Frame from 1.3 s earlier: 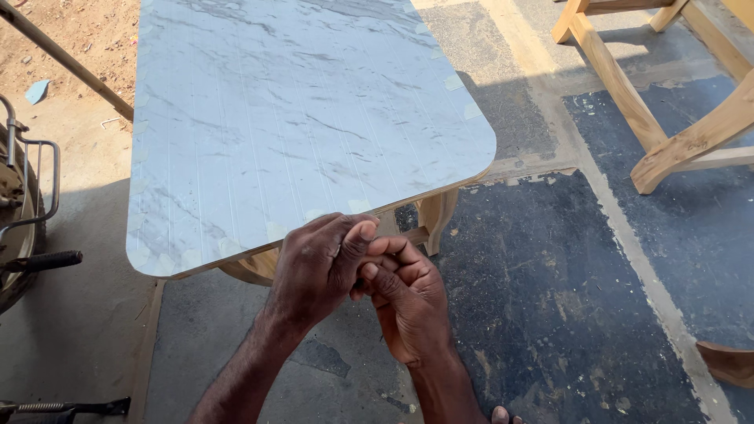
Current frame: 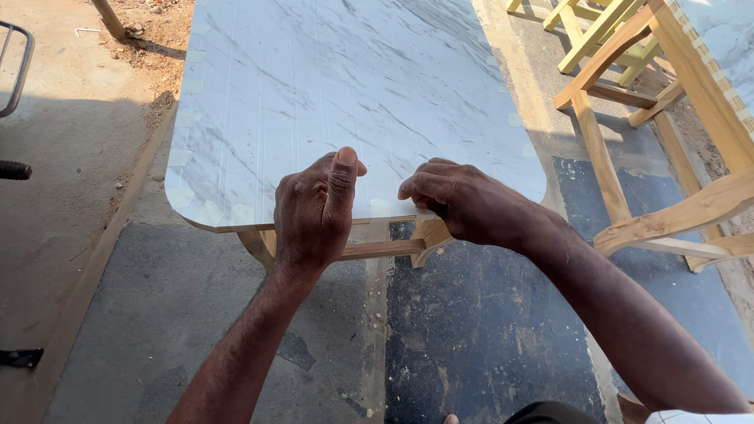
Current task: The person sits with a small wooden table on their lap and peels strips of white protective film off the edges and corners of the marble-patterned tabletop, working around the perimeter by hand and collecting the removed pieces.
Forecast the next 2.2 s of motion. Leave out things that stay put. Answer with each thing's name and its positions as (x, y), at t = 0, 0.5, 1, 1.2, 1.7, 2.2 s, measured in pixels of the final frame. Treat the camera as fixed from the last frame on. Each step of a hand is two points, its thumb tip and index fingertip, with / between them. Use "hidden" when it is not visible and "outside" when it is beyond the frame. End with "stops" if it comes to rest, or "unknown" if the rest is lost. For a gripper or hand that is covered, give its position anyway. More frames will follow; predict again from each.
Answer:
crumpled wad of white film pieces: hidden hidden (369, 222) (329, 212) (297, 184) (302, 192)
left hand: (342, 152)/(361, 183) (347, 157)/(358, 168) (392, 259)/(380, 168) (349, 186)/(353, 172) (319, 145)/(331, 169) (313, 148)/(334, 175)
right hand: (420, 205)/(399, 193) (432, 228)/(428, 224) (403, 298)/(376, 271) (423, 199)/(412, 175) (381, 196)/(362, 188) (385, 205)/(365, 195)

